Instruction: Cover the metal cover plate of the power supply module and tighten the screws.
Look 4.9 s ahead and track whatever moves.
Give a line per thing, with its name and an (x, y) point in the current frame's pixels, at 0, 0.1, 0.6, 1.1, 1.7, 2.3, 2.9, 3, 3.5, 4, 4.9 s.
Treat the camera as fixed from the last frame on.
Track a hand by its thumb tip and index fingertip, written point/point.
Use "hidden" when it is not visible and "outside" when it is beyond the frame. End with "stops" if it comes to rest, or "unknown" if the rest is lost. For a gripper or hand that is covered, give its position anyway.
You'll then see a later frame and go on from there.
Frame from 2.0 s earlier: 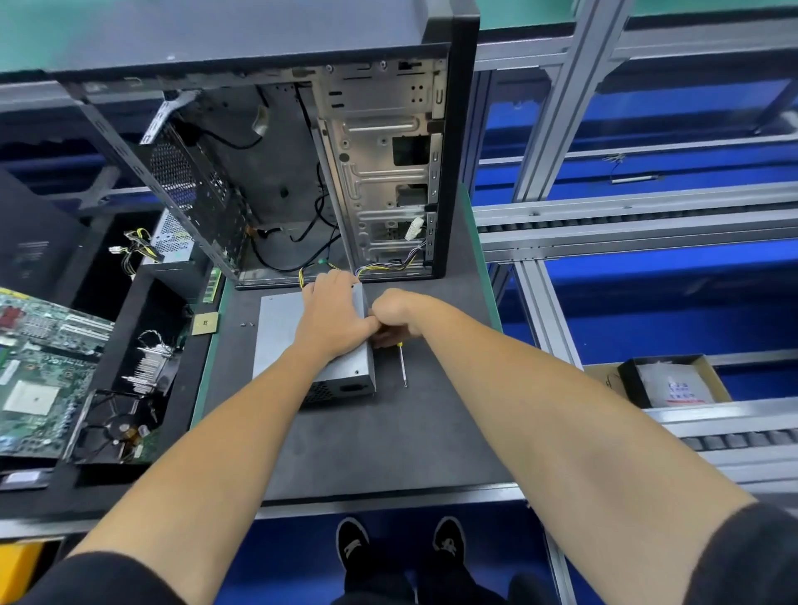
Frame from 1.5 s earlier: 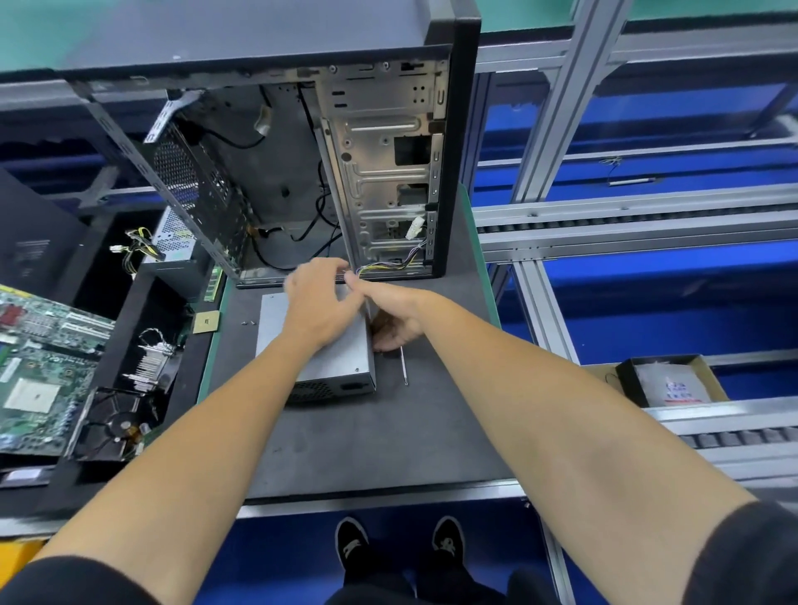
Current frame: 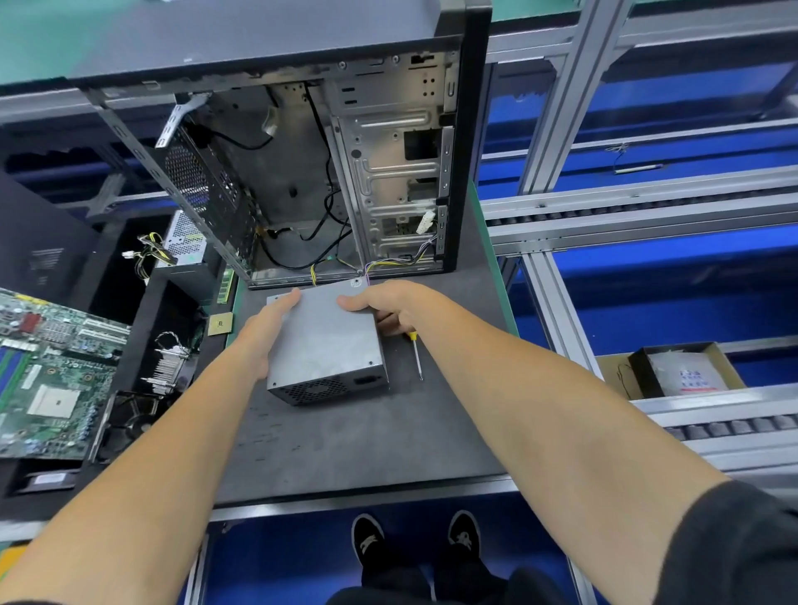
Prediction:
grey metal power supply with cover: (327, 342) (326, 342) (326, 341) (326, 341) (327, 340) (324, 340) (308, 345) (309, 346) (298, 340) (293, 332) (272, 324)
left hand: (304, 288)/(303, 307) (303, 286)/(301, 303) (299, 291)/(292, 305) (297, 291)/(293, 310) (286, 282)/(270, 320) (291, 278)/(274, 317) (288, 273)/(264, 307) (288, 273)/(265, 307) (280, 262)/(256, 294) (271, 267)/(273, 300) (267, 244)/(286, 257)
right hand: (334, 302)/(350, 309) (337, 303)/(354, 309) (339, 305)/(358, 305) (349, 306)/(375, 302) (350, 304)/(367, 304) (354, 276)/(365, 298) (375, 325)/(378, 318) (375, 327)/(381, 320) (360, 314)/(371, 312) (346, 299)/(358, 296) (275, 261)/(288, 265)

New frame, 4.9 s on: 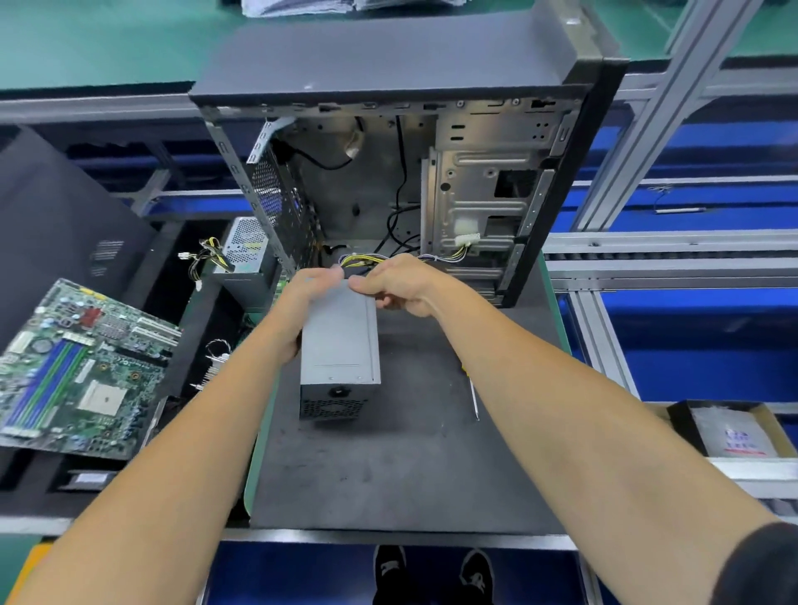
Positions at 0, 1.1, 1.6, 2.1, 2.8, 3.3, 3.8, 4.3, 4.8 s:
grey metal power supply with cover: (339, 349) (346, 350) (341, 352) (351, 351) (339, 350) (312, 355) (314, 354) (352, 352) (387, 353)
left hand: (346, 269)/(361, 283) (355, 265)/(349, 287) (369, 275)/(354, 292) (372, 274)/(357, 281) (333, 266)/(339, 280) (305, 269)/(314, 282) (317, 265)/(331, 281) (324, 261)/(336, 279) (349, 302)/(339, 336)
right hand: (347, 285)/(361, 290) (376, 295)/(361, 285) (371, 292)/(364, 287) (382, 260)/(355, 281) (349, 264)/(345, 280) (310, 267)/(318, 288) (326, 255)/(323, 285) (361, 261)/(375, 285) (375, 291)/(398, 303)

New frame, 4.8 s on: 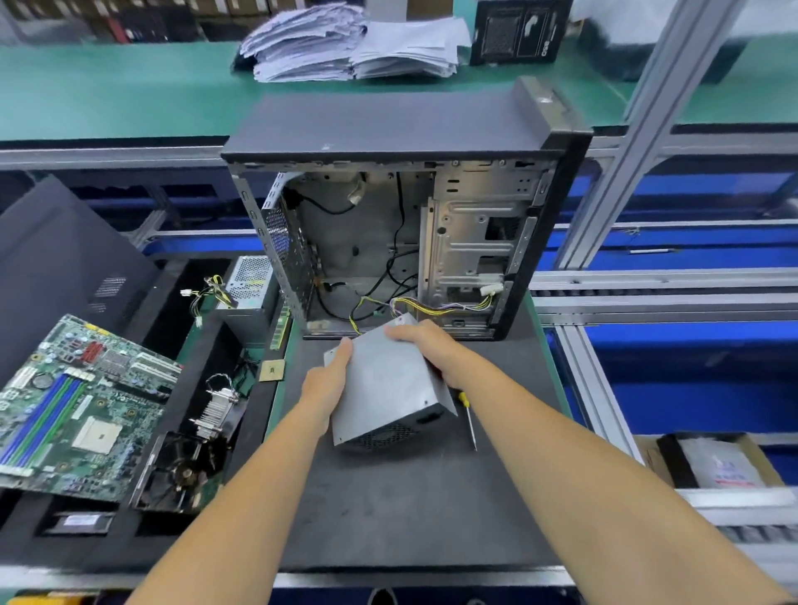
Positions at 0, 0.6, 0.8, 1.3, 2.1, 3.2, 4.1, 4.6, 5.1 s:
grey metal power supply with cover: (388, 384) (375, 399) (378, 400) (400, 400) (400, 401) (420, 403) stops
yellow and black screwdriver: (464, 399) (464, 399) (464, 399) hidden hidden (338, 305) (269, 277) (267, 265) (309, 286)
small silver screw: hidden hidden hidden hidden hidden hidden hidden (342, 330) (358, 336)
left hand: (352, 335)/(339, 369) (341, 342)/(325, 372) (348, 338)/(326, 373) (365, 337)/(340, 369) (360, 342)/(339, 376) (372, 342)/(359, 376) (326, 360)/(332, 364) (343, 336)/(345, 331) (352, 340)/(357, 337)
right hand: (377, 325)/(397, 336) (401, 326)/(408, 349) (402, 328)/(407, 347) (428, 336)/(424, 337) (426, 329)/(446, 345) (361, 283)/(377, 274) (335, 289)/(352, 300) (351, 261)/(359, 275) (366, 269)/(374, 280)

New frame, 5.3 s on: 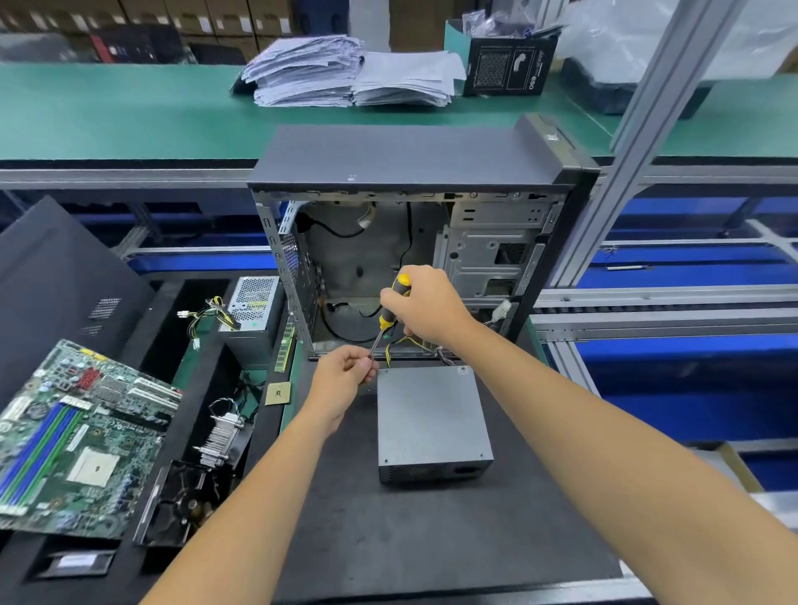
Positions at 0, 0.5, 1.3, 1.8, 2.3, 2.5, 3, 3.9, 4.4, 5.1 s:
yellow and black screwdriver: (388, 319) (392, 320) (397, 317) (392, 322) (388, 328) (384, 329) (386, 330) stops
small silver screw: (370, 357) (375, 358) (384, 359) (388, 361) (390, 367) (388, 366) (389, 366) (389, 367) (388, 367) hidden
left hand: (363, 360)/(372, 358) (366, 358)/(375, 355) (375, 362)/(386, 355) (382, 360)/(386, 360) (391, 367)/(393, 369) (387, 364)/(388, 366) (390, 366)/(390, 366) stops
right hand: (389, 291)/(395, 304) (389, 291)/(397, 303) (394, 287)/(401, 300) (381, 294)/(394, 302) (372, 303)/(386, 308) (369, 305)/(383, 310) (372, 307)/(385, 311) (363, 305)/(386, 307) (378, 296)/(398, 302) (381, 312)/(388, 311)

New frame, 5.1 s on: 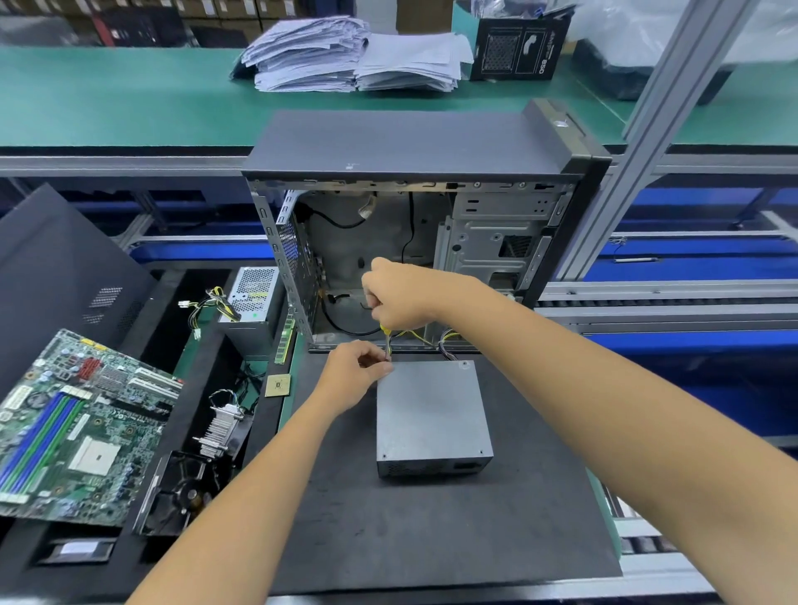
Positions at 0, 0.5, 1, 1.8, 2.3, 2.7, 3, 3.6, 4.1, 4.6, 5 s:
small silver screw: hidden hidden hidden hidden hidden hidden (388, 360) (389, 362) (370, 348) (387, 361) (386, 367)
left hand: (391, 364)/(388, 361) (390, 365)/(388, 362) (389, 365)/(387, 364) (389, 364)/(385, 362) (388, 365)/(386, 363) (384, 365)/(387, 362) (380, 364)/(386, 357) (388, 364)/(389, 361) (359, 352)/(363, 353) (368, 363)/(381, 358) (380, 372)/(382, 370)
right hand: (380, 305)/(387, 304) (390, 312)/(392, 311) (388, 307)/(381, 309) (367, 294)/(394, 294) (377, 309)/(380, 304) (379, 309)/(386, 305) (372, 295)/(395, 294) (371, 300)/(395, 300) (378, 297)/(385, 296) (395, 313)/(403, 311) (374, 314)/(395, 308)

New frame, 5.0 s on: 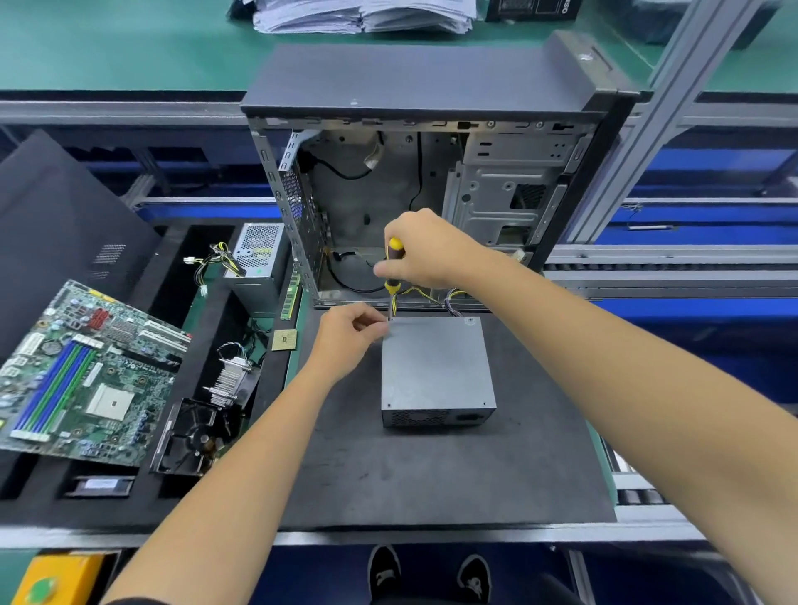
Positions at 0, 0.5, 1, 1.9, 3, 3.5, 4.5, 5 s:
yellow and black screwdriver: (393, 282) (384, 310) (394, 341) (396, 355) (390, 367) (385, 368) (384, 376) (383, 374)
small silver screw: (391, 321) (386, 355) (390, 374) (392, 388) (389, 396) (390, 399) (391, 405) (387, 406)
left hand: (385, 325)/(387, 323) (389, 358)/(385, 357) (399, 378)/(394, 382) (397, 396)/(393, 398) (394, 402)/(383, 404) (392, 401)/(385, 403) (391, 407)/(387, 405) (384, 410)/(386, 403)
right hand: (379, 264)/(401, 259) (370, 280)/(385, 281) (378, 315)/(395, 312) (380, 330)/(397, 328) (372, 345)/(389, 340) (360, 356)/(380, 344) (359, 369)/(377, 354) (371, 360)/(379, 356)

